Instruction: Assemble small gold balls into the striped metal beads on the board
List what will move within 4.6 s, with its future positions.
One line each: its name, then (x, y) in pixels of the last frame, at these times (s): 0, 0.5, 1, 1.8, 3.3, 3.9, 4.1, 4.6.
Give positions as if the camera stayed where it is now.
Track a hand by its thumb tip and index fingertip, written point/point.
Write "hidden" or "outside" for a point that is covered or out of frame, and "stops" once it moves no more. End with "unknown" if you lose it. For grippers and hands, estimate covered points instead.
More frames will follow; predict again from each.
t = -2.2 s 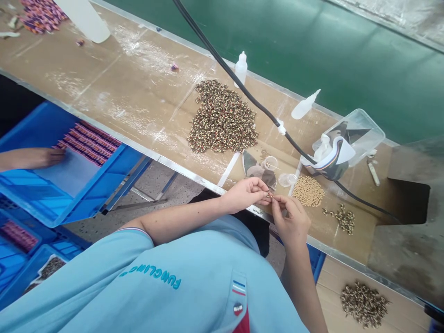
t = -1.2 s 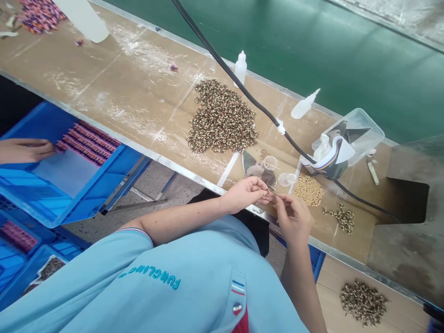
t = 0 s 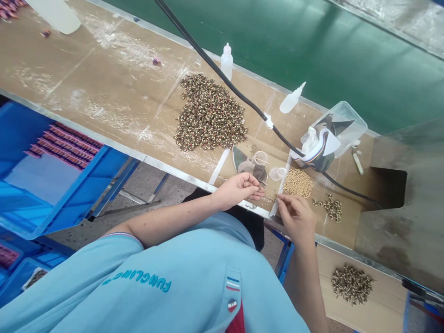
right hand: (279, 200)/(276, 198) (276, 199)/(275, 199) (293, 198)/(292, 199) (288, 192)/(286, 192) (267, 193)/(264, 193) stops

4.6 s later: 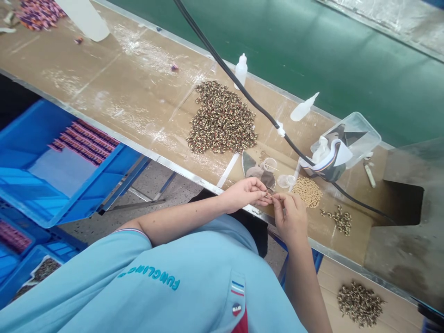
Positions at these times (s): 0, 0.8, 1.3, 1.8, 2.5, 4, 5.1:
striped metal bead: (268, 192) (268, 193) (268, 195) (269, 195) (269, 197) (267, 199) (267, 202)
left hand: (272, 193)/(264, 192) (273, 195)/(264, 192) (273, 196)/(265, 193) (273, 197)/(267, 194) (273, 198)/(267, 195) (272, 199)/(265, 196) (272, 202)/(265, 198)
right hand: (274, 199)/(271, 200) (272, 200)/(272, 199) (274, 201)/(272, 199) (274, 201)/(271, 200) (273, 201)/(270, 200) (272, 209)/(266, 199) (273, 203)/(269, 207)

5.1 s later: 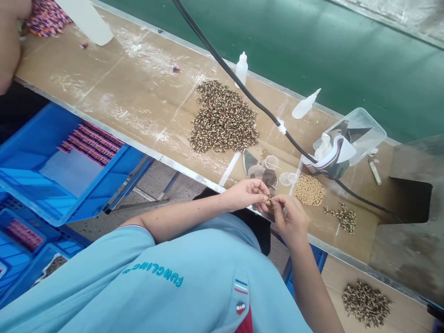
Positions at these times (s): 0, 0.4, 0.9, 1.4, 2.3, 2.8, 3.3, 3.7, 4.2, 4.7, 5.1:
striped metal bead: (269, 200) (270, 198) (270, 198) (269, 198) (270, 192) (322, 148) (355, 146) (361, 154) (359, 152) (355, 155) (355, 156)
white and camouflage cloth: (330, 155) (330, 155) (330, 155) (330, 155) (330, 155) (328, 155) (355, 157) (353, 164) (345, 162) (333, 159) (330, 158)
left hand: (274, 200)/(267, 196) (275, 198)/(267, 194) (275, 199)/(268, 195) (274, 199)/(267, 194) (275, 196)/(267, 191) (321, 148)/(317, 144) (347, 149)/(352, 146) (358, 154)/(357, 153) (360, 155)/(355, 152) (360, 154)/(350, 150) (362, 156)/(348, 152)
right hand: (275, 201)/(271, 204) (275, 199)/(271, 200) (275, 200)/(271, 200) (274, 201)/(269, 200) (304, 197)/(301, 193) (345, 152)/(343, 146) (360, 156)/(355, 155) (363, 156)/(359, 157) (364, 158)/(359, 159) (368, 154)/(355, 150) (364, 155)/(351, 151)

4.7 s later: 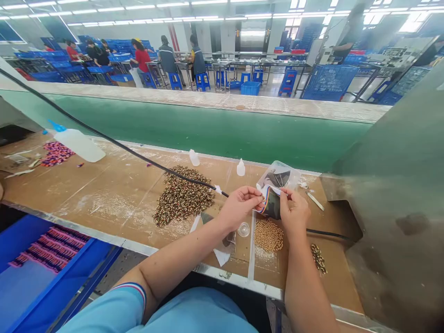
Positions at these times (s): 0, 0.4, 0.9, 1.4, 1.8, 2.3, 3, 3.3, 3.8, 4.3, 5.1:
striped metal bead: (264, 198) (263, 199) (264, 201) (258, 202) (231, 226) (224, 255) (219, 262) (219, 262) (235, 261) (288, 252) hidden
left hand: (265, 197)/(260, 195) (265, 199)/(259, 197) (262, 203)/(262, 202) (260, 204)/(255, 202) (231, 229)/(226, 225) (223, 261)/(223, 257) (213, 269)/(217, 267) (213, 268)/(216, 269) (219, 266)/(225, 261) (221, 261)/(224, 260) (220, 262)/(223, 260)
right hand: (283, 193)/(278, 191) (281, 193)/(277, 192) (280, 194)/(276, 192) (279, 194)/(278, 191) (260, 223)/(255, 220) (230, 269)/(221, 256) (222, 269)/(218, 268) (223, 268)/(219, 267) (241, 263)/(242, 264) (292, 256)/(296, 254) (246, 257)/(250, 258)

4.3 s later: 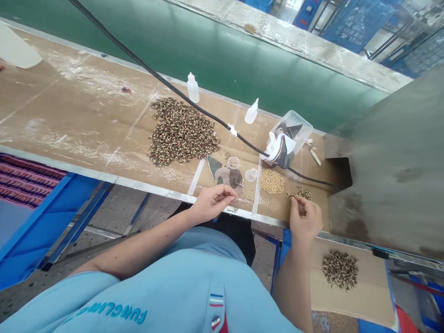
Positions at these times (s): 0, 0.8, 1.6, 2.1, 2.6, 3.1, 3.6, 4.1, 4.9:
striped metal bead: hidden hidden hidden hidden hidden hidden (212, 169) (217, 167) (222, 173)
right hand: (295, 198)/(294, 197) (256, 197)/(257, 198) unknown

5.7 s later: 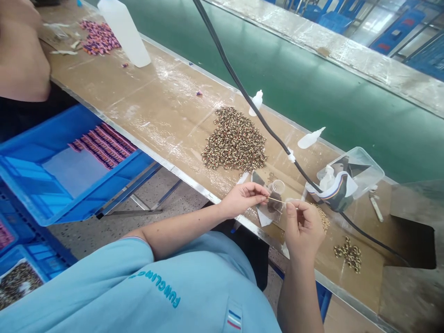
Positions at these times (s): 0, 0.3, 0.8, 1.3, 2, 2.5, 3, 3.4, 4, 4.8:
striped metal bead: (268, 197) (269, 197) (269, 199) (269, 197) (268, 198) (269, 201) (278, 216) stops
left hand: (271, 199)/(267, 196) (271, 200)/(267, 197) (271, 201)/(268, 197) (270, 201)/(266, 196) (271, 201)/(266, 196) (270, 202)/(264, 197) (278, 215)/(272, 211) (277, 217)/(272, 213) stops
right hand: (290, 204)/(286, 207) (288, 205)/(286, 207) (290, 207)/(287, 208) (296, 206)/(292, 209) (297, 205)/(294, 208) (292, 203)/(291, 200) (322, 244)/(318, 246) (322, 243)/(318, 244) (321, 243)/(315, 241) (316, 240)/(312, 239)

